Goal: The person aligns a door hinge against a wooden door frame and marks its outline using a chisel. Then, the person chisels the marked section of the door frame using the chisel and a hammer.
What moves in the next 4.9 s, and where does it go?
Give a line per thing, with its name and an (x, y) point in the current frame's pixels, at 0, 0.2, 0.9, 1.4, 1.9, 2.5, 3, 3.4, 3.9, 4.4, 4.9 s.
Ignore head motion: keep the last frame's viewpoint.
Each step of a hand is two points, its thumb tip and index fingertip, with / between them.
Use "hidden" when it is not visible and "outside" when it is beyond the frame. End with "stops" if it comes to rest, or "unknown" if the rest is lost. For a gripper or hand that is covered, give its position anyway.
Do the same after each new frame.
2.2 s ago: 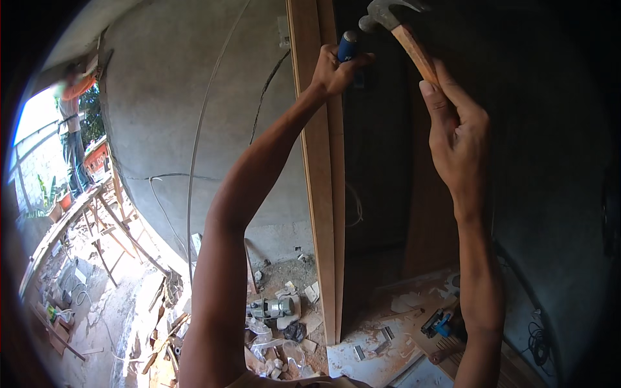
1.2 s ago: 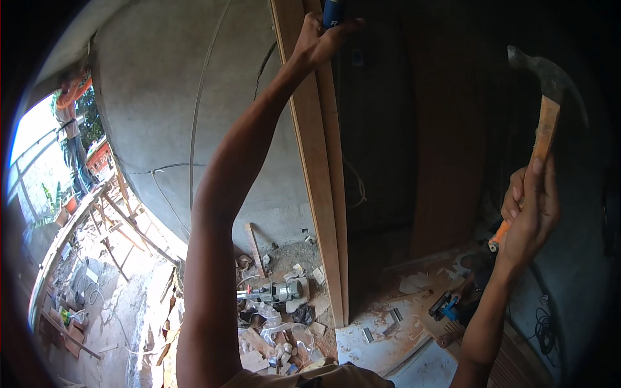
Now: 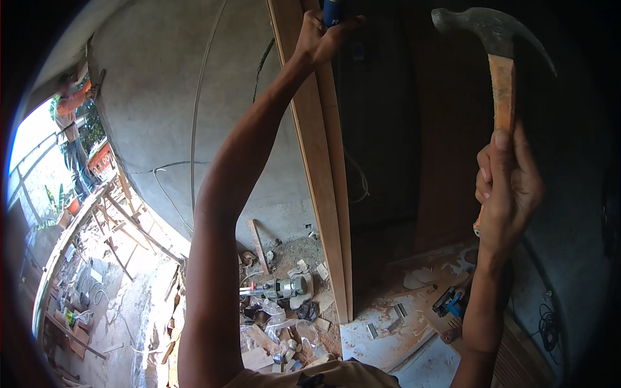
blue-handled chisel: (330, 21) (328, 23) (275, 19) (389, 139) (388, 132) (371, 139) (364, 142) (361, 149) (353, 153) (364, 144) (369, 130)
claw hammer with orange handle: (504, 112) (503, 49) (554, 136) (510, 216) (513, 256) (515, 276) (512, 275) (507, 275) (494, 273) (477, 260) (427, 229)
left hand: (356, 18)/(345, 30) (355, 23)/(359, 21) (307, 5)/(308, 19) (402, 155)/(405, 136) (420, 137)/(402, 131) (404, 128)/(375, 145) (394, 129)/(365, 147) (394, 141)/(364, 154) (386, 144)/(358, 160) (385, 120)/(363, 146) (385, 105)/(373, 131)
right hand: (498, 131)/(494, 103) (503, 64)/(494, 33) (544, 159)/(544, 127) (507, 221)/(505, 204) (510, 259)/(512, 243) (514, 276)/(515, 265) (509, 275)/(509, 265) (505, 275)/(507, 262) (493, 274)/(497, 259) (475, 266)/(469, 251) (435, 262)/(462, 230)

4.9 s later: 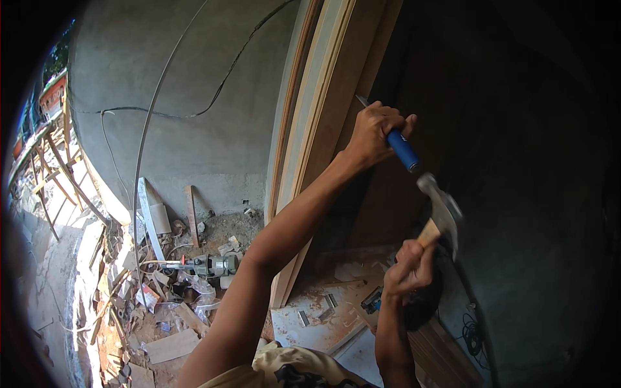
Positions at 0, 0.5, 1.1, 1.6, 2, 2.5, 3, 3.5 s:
blue-handled chisel: (388, 131) (381, 133) (379, 142) (381, 141) (383, 143) (383, 143) (382, 134) (382, 136)
claw hammer with orange handle: (426, 238) (464, 294) (457, 290) (457, 291) (456, 291) (451, 289) (425, 255) (445, 291)
left hand: (413, 116)/(392, 133) (415, 135)/(381, 140) (414, 143)/(375, 145) (415, 146)/(378, 144) (417, 150)/(380, 146) (417, 147)/(379, 146) (413, 127)/(382, 138) (411, 128)/(379, 137)
right hand: (432, 267)/(455, 243) (461, 296)/(469, 274) (459, 291)/(458, 275) (459, 292)/(446, 282) (457, 291)/(457, 275) (450, 291)/(448, 275) (417, 260)/(410, 249) (437, 294)/(453, 272)

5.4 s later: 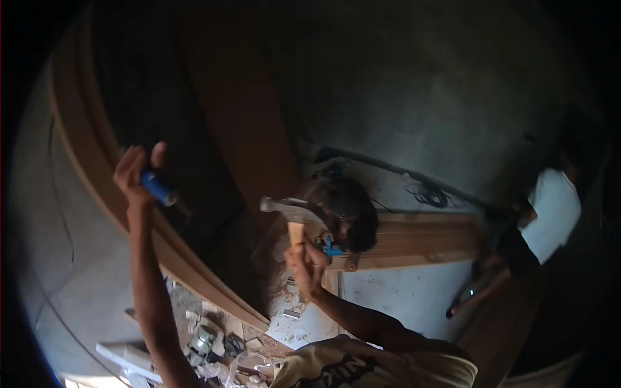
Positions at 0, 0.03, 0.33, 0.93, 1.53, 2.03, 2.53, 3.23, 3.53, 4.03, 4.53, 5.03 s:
blue-handled chisel: (144, 178) (139, 175) (145, 174) (170, 165) (199, 159) (172, 99) (192, 88) (148, 69) (143, 70) (145, 57) (145, 62) (135, 73)
claw hammer with orange handle: (297, 236) (290, 235) (305, 235) (293, 231) (341, 238) (337, 244) (346, 248) (342, 247) (342, 246) (339, 248) (321, 202) (253, 94)
left hand: (181, 125)/(163, 155) (166, 131)/(154, 156) (154, 148)/(153, 139) (189, 133)/(170, 166) (229, 154)/(204, 165) (206, 87)/(168, 91) (226, 97)/(185, 83) (164, 45)/(150, 65) (159, 47)/(146, 66) (159, 43)/(153, 50) (158, 44)/(155, 47) (150, 46)/(137, 71)
right hand: (313, 241)/(303, 232) (302, 243)/(295, 228) (307, 250)/(295, 249) (288, 244)/(280, 212) (341, 240)/(330, 240) (338, 246)/(328, 247) (342, 247)/(335, 240) (342, 245)/(336, 251) (342, 244)/(337, 255) (340, 245)/(334, 252) (324, 201)/(311, 191) (260, 102)/(250, 76)

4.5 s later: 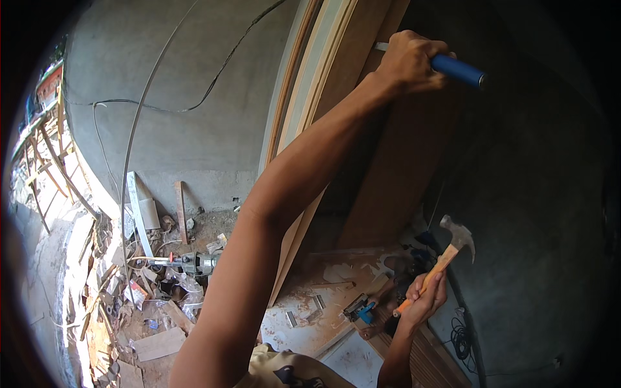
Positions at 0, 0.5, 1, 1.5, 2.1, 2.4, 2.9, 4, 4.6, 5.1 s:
blue-handled chisel: (430, 61) (422, 61) (420, 87) (419, 75) (422, 77) (419, 72) (407, 98) (417, 89) stops
claw hammer with orange handle: (436, 270) (498, 175) (500, 262) (486, 262) (484, 247) (475, 174) (479, 246) (471, 249) (469, 247) (467, 245)
left hand: (450, 63)/(445, 61) (448, 59)/(424, 62) (452, 91)/(421, 91) (452, 72)/(421, 77) (452, 77)/(433, 79) (447, 73)/(428, 75) (437, 100)/(408, 101) (449, 88)/(416, 92) stops
right hand: (441, 270)/(434, 256) (506, 187)/(498, 159) (507, 267)/(508, 238) (492, 266)/(489, 242) (494, 251)/(488, 225) (493, 199)/(486, 174) (486, 253)/(484, 227) (474, 252)/(472, 229) unknown

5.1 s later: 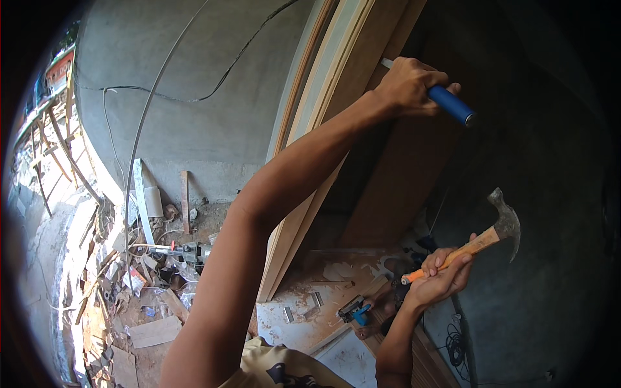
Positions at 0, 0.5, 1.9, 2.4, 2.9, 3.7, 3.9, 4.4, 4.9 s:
blue-handled chisel: (428, 89) (430, 87) (422, 93) (432, 104) (428, 98) (405, 113) (412, 108) (416, 109) (419, 108)
claw hammer with orange handle: (470, 248) (490, 206) (461, 273) (462, 258) (470, 206) (449, 285) (450, 285) (449, 283) (450, 270)
left hand: (457, 92)/(428, 94) (462, 88)/(431, 91) (452, 95)/(423, 98) (461, 109)/(437, 108) (457, 102)/(429, 105) (436, 113)/(402, 114) (441, 108)/(408, 110) (445, 109)/(413, 112) (449, 107)/(417, 112)
right hand: (471, 252)/(468, 229) (490, 216)/(490, 190) (467, 274)/(465, 253) (459, 263)/(455, 238) (479, 245)/(490, 215) (451, 286)/(451, 267) (451, 286)/(452, 267) (448, 285)/(448, 267) (450, 272)/(452, 250)

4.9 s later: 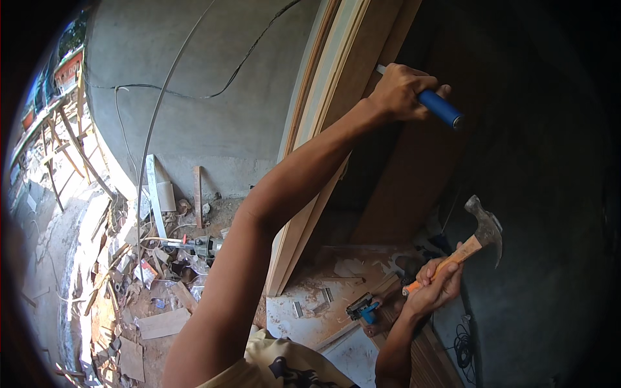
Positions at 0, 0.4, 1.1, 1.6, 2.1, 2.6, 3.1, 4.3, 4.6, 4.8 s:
blue-handled chisel: (419, 94) (419, 89) (420, 110) (415, 99) (417, 103) (413, 96) (425, 116) (413, 108) stops
claw hammer with orange handle: (456, 258) (471, 183) (452, 262) (449, 264) (444, 260) (459, 239) (437, 263) stops
left hand: (449, 92)/(417, 98) (446, 88)/(417, 95) (450, 110)/(416, 113) (442, 97)/(414, 104) (449, 102)/(417, 107) (443, 94)/(411, 102) (454, 114)/(417, 117) (444, 107)/(409, 112) stops
right hand: (456, 260)/(458, 238) (474, 207)/(479, 184) (455, 263)/(453, 243) (450, 266)/(448, 247) (449, 262)/(446, 242) (455, 240)/(459, 214) (437, 266)/(438, 245) stops

